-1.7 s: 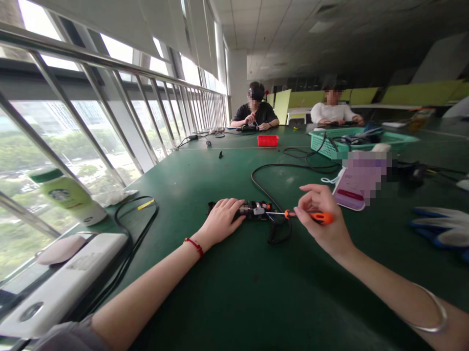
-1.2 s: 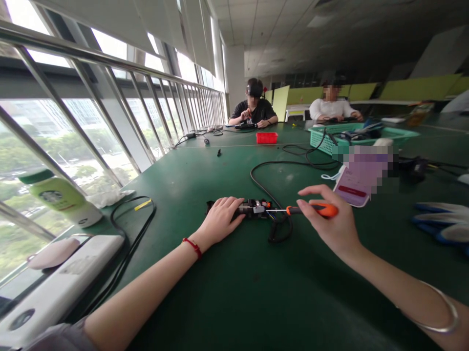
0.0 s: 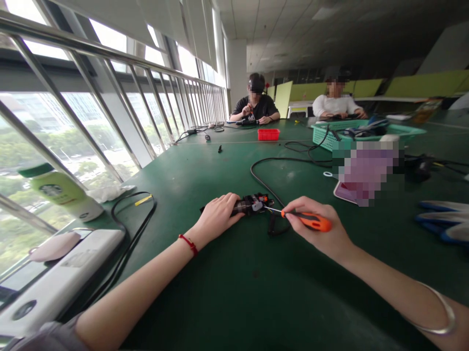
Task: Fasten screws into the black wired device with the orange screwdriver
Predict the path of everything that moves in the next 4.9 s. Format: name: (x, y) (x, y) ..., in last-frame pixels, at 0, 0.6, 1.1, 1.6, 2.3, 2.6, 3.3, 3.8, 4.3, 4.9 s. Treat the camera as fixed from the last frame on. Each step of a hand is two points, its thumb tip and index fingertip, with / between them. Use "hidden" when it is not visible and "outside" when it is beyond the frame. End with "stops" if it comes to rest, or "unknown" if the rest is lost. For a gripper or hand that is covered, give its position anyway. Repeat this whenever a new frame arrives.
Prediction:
black wired device: (240, 204) (171, 189) (171, 196) (190, 187) (247, 203) (245, 200) (242, 199) (242, 200) (241, 200) (236, 203)
orange screwdriver: (300, 217) (275, 234) (273, 235) (279, 212) (284, 204) (284, 206) (281, 205) (280, 208) (281, 207) (273, 212)
small black screw: (202, 209) (202, 209) (202, 209) (202, 209) (202, 209) (202, 209) (207, 200) (200, 201) hidden hidden
left hand: (242, 213)/(240, 203) (179, 194)/(167, 194) (175, 201)/(168, 190) (195, 190)/(192, 184) (242, 204)/(244, 187) (200, 199)/(208, 194) (201, 200)/(204, 204) (195, 201)/(197, 206) (194, 204)/(194, 206) (240, 203)/(241, 195)
right hand: (288, 217)/(287, 218) (274, 245)/(263, 238) (274, 245)/(261, 241) (278, 226)/(270, 217) (277, 216)/(276, 202) (278, 218)/(276, 204) (280, 220)/(273, 203) (279, 222)/(272, 205) (280, 220)/(272, 204) (274, 228)/(263, 211)

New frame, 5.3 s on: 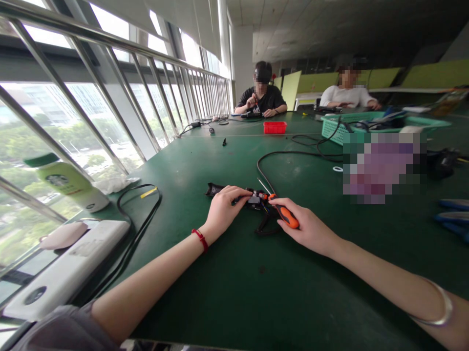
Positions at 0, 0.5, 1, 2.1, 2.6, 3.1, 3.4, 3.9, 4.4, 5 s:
orange screwdriver: (280, 207) (278, 208) (279, 209) (301, 210) (310, 200) (291, 175) (292, 172) (286, 177) stops
left hand: (248, 197)/(252, 197) (250, 201)/(255, 199) (257, 209)/(259, 207) (246, 211)/(249, 186) (250, 210)/(241, 196) stops
right hand: (281, 224)/(270, 206) (281, 225)/(270, 207) (280, 227)/(269, 208) (302, 218)/(306, 210) (307, 194)/(303, 194) (288, 169)/(293, 175) (290, 161)/(294, 167) (281, 171)/(288, 176) (280, 174)/(283, 176) (282, 173)/(281, 174)

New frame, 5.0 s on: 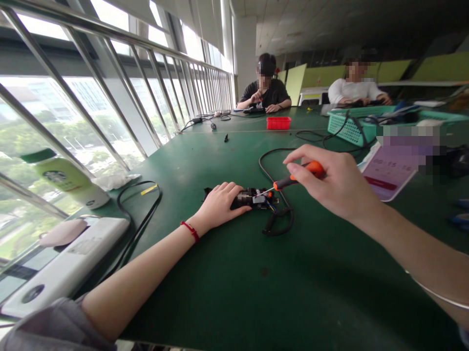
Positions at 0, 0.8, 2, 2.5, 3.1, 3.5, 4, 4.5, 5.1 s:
right hand: (288, 170)/(287, 171) (290, 170)/(287, 164) (289, 172)/(290, 174) (286, 172)/(286, 159) (283, 181)/(284, 158) (283, 183)/(285, 153) (280, 179)/(287, 176) (280, 184)/(282, 161) (282, 178)/(288, 165)

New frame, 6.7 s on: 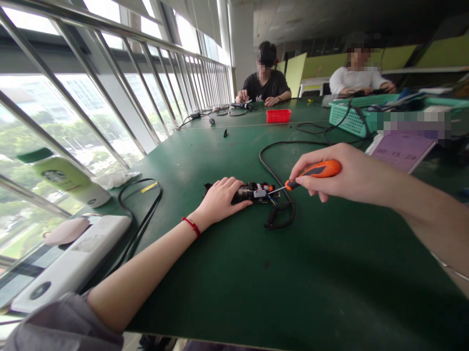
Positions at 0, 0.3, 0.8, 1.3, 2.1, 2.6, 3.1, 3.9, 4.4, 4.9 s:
orange screwdriver: (305, 176) (303, 177) (293, 184) (299, 176) stops
right hand: (296, 182)/(297, 188) (297, 186)/(293, 178) (275, 187)/(277, 184) (287, 166)/(294, 167) (298, 162)/(298, 161) (296, 159)/(297, 167) (296, 163)/(294, 166) (294, 166)/(293, 159) (296, 165)/(295, 165) (296, 165)/(297, 166)

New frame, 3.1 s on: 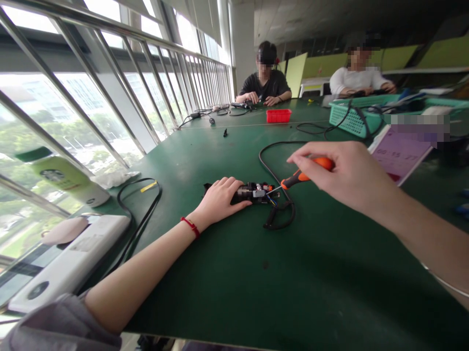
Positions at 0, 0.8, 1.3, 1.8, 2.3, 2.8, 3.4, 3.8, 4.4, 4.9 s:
black wired device: (241, 192) (241, 191) (242, 191) (241, 191) (242, 191) (242, 191) (242, 191) (242, 191) (217, 185) (158, 175)
orange screwdriver: (300, 175) (299, 170) (301, 175) (300, 173) (297, 173) (300, 181) (295, 171) (292, 166) (300, 163) (277, 186)
left hand: (252, 203)/(244, 188) (252, 203)/(245, 189) (252, 203)/(245, 189) (252, 203)/(245, 189) (252, 203)/(244, 189) (252, 203)/(244, 189) (252, 203)/(246, 186) (247, 197)/(245, 188) (218, 191)/(212, 187) (170, 177)/(156, 172)
right hand: (296, 164)/(293, 166) (294, 167)/(293, 159) (295, 165)/(295, 165) (295, 166)/(296, 166) (294, 171)/(292, 153) (288, 170)/(295, 167) (289, 169)/(290, 151) (290, 172)/(289, 150) (296, 162)/(292, 166) (280, 195)/(272, 188)

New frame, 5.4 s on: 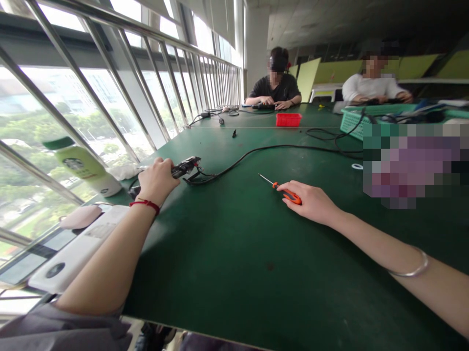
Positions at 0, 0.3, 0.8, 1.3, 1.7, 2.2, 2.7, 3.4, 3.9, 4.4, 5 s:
black wired device: (173, 173) (184, 162) (265, 195) (257, 189) (257, 189) (257, 188) (258, 185) (254, 194) stops
orange screwdriver: (283, 190) (285, 183) (296, 172) (283, 182) (283, 182) (283, 183) (282, 184) (277, 188) (274, 186) (273, 190) (273, 190)
left hand: (180, 177)/(174, 171) (191, 166)/(185, 156) (268, 205)/(267, 191) (192, 179)/(197, 180) (209, 180)/(213, 178) (214, 180)/(217, 182) (215, 180)/(216, 184) (247, 189)/(250, 190) (260, 198)/(262, 199) (262, 197)/(263, 196) (258, 195)/(259, 193)
right hand: (286, 200)/(277, 192) (289, 191)/(281, 189) (294, 185)/(291, 174) (283, 203)/(278, 185) (284, 203)/(278, 186) (284, 202)/(278, 185) (282, 201)/(278, 188) (278, 199)/(273, 191) (279, 200)/(261, 195) (280, 201)/(260, 194) (280, 201)/(264, 194)

